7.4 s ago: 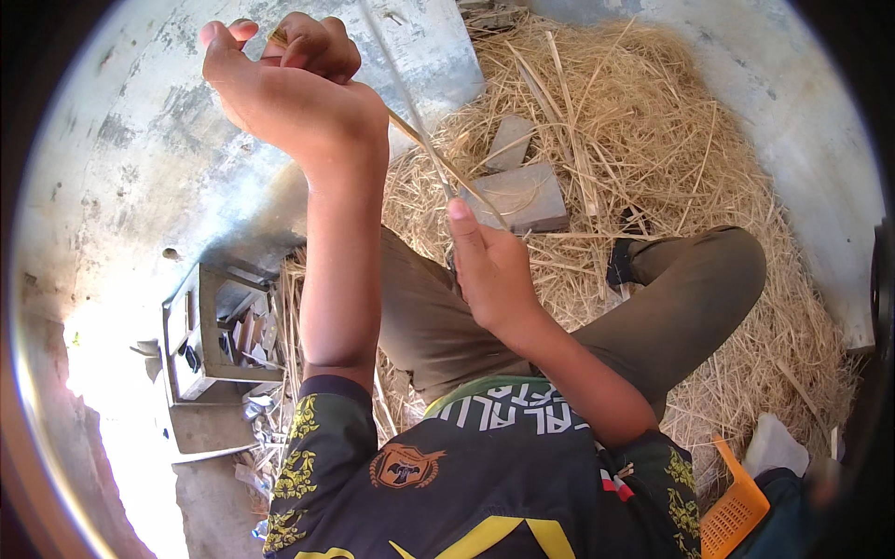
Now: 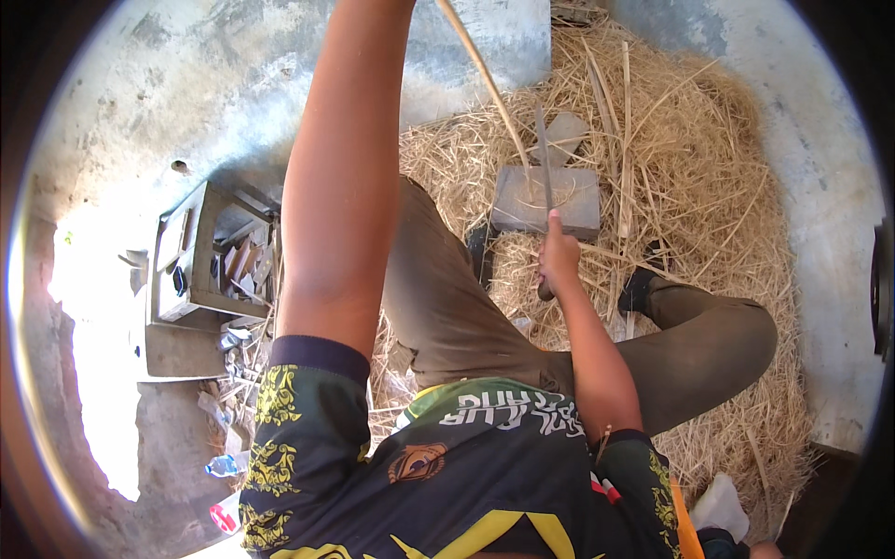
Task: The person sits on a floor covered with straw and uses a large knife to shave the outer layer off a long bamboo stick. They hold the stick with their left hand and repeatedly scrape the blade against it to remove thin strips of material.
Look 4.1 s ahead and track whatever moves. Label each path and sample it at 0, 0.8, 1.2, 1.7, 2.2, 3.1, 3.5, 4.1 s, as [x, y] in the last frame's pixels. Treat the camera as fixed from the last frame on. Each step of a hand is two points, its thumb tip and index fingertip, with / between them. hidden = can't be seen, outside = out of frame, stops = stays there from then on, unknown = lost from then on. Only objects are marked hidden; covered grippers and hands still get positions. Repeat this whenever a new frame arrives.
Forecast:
large knife with wooden handle: [547, 184] [556, 147] [550, 161] [542, 137] [562, 142] [529, 183] [537, 205] [534, 209]
long thin bamboo stick: hidden [457, 83] [457, 83] [451, 83] [452, 77] [440, 78] [454, 68] [450, 71]
right hand: [551, 209]/[546, 249] [556, 198]/[541, 243] [564, 197]/[548, 240] [543, 203]/[538, 238] [540, 221]/[541, 237] [532, 238]/[537, 250] [543, 259]/[548, 272] [540, 261]/[544, 271]

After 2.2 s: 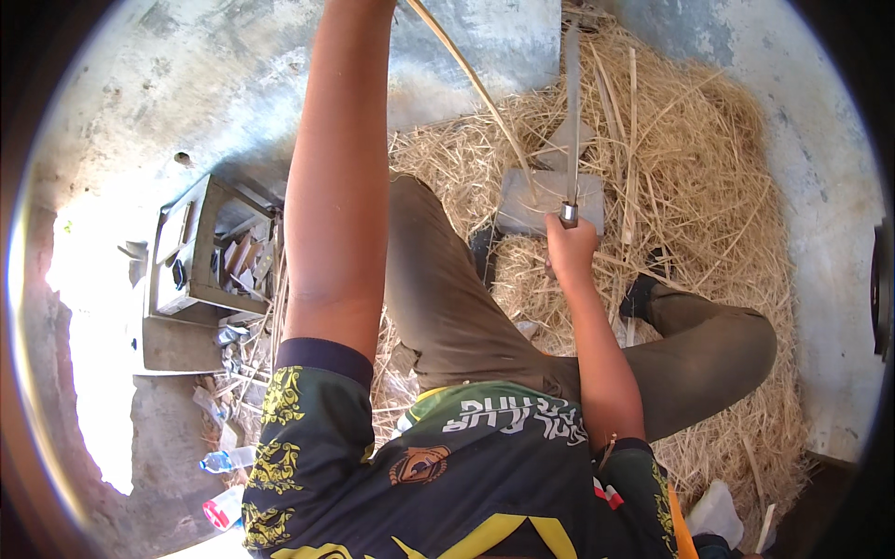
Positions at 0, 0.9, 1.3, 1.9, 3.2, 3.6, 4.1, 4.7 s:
large knife with wooden handle: [573, 147] [538, 187] [544, 209] [541, 212] [549, 200] [542, 208] [546, 223] [525, 145]
long thin bamboo stick: [473, 75] [461, 76] [476, 67] [471, 70] [451, 83] [471, 77] [481, 72] [487, 75]
right hand: [548, 224]/[548, 240] [538, 241]/[543, 254] [548, 263]/[552, 276] [545, 264]/[549, 275] [540, 236]/[544, 247] [542, 257]/[549, 265] [545, 270]/[549, 277] [529, 218]/[533, 235]

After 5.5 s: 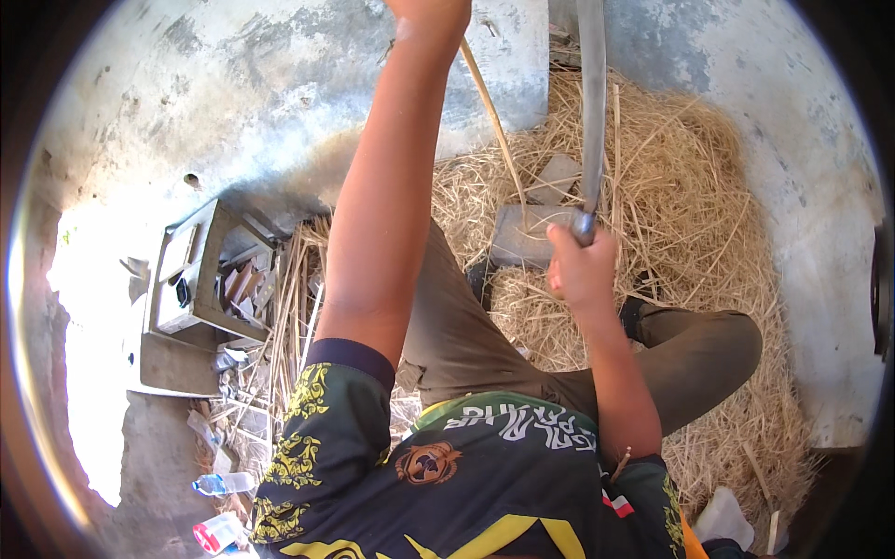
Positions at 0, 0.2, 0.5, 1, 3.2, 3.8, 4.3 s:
large knife with wooden handle: [593, 140] [539, 191] [597, 144] [611, 154] [641, 151] [625, 174] [580, 209]
long thin bamboo stick: [491, 110] [494, 106] [500, 112] [506, 109] hidden [522, 99] [527, 97]
right hand: [546, 239]/[554, 259] [541, 262]/[550, 278] [555, 237]/[561, 257] [574, 250]/[582, 264] [591, 226]/[607, 243] [570, 247]/[582, 267] [555, 277]/[569, 285]

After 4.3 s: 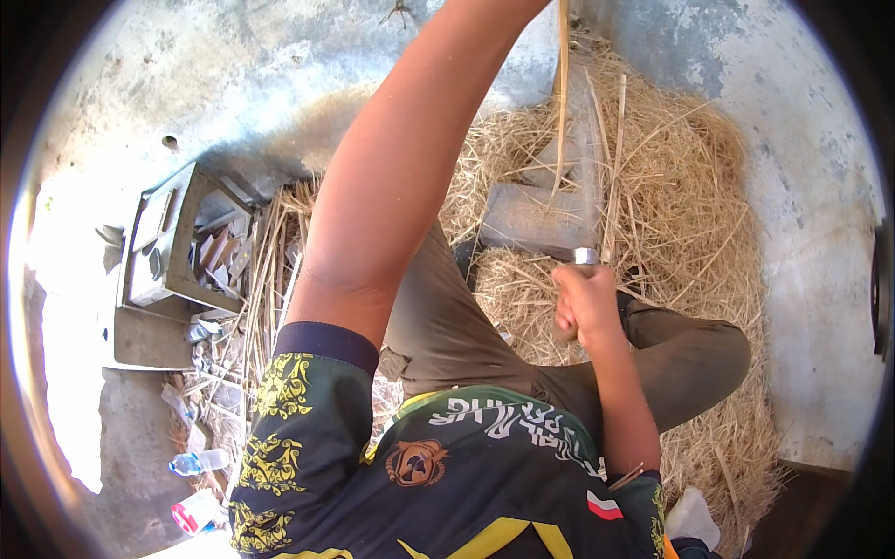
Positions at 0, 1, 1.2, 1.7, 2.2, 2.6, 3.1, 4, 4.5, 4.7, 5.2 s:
large knife with wooden handle: [587, 203] [646, 176] [633, 187] [574, 230] [580, 214] [563, 258] [572, 227] [553, 218] [550, 224] [566, 199] [556, 211]
long thin bamboo stick: [564, 81] [577, 106] [568, 107] [572, 177] [561, 165] [565, 170] [567, 165] [564, 160] [565, 165] [565, 159] [580, 173]
right hand: [553, 271]/[568, 282] [601, 262]/[614, 281] [592, 266]/[605, 286] [548, 294]/[555, 311] [555, 282]/[559, 302] [544, 313]/[545, 325] [553, 295]/[559, 308] [542, 277]/[545, 292] [539, 272]/[543, 289] stops

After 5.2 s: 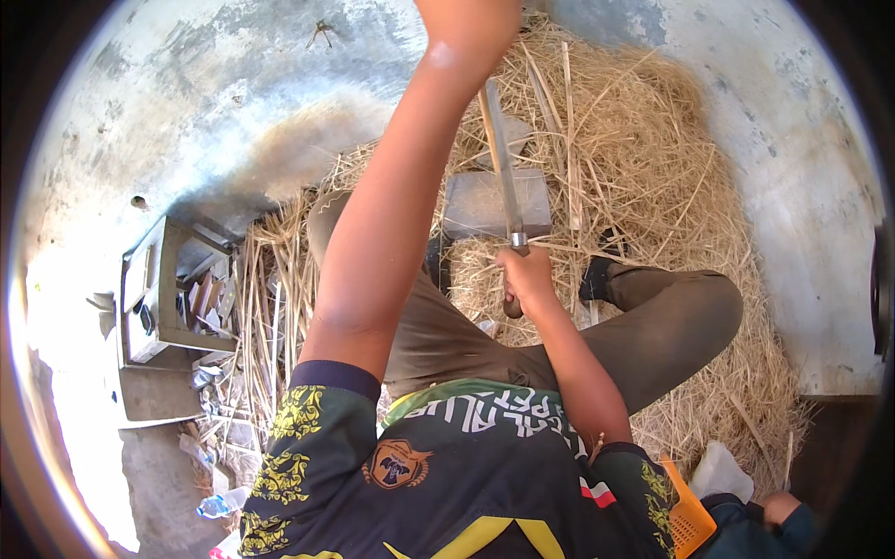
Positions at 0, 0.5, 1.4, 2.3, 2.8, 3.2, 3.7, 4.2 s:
large knife with wooden handle: [508, 189] [511, 206] [528, 219] [574, 184] [532, 211] [508, 193] [494, 196] [507, 206]
long thin bamboo stick: [492, 143] [494, 129] [504, 144] [491, 149] [493, 147] [483, 143] [466, 136] [489, 139]
right hand: [499, 255]/[510, 266] [508, 255]/[513, 269] [517, 239]/[520, 252] [544, 229]/[545, 240] [522, 254]/[525, 263] [505, 254]/[509, 269] [500, 249]/[502, 262] [510, 256]/[513, 267]

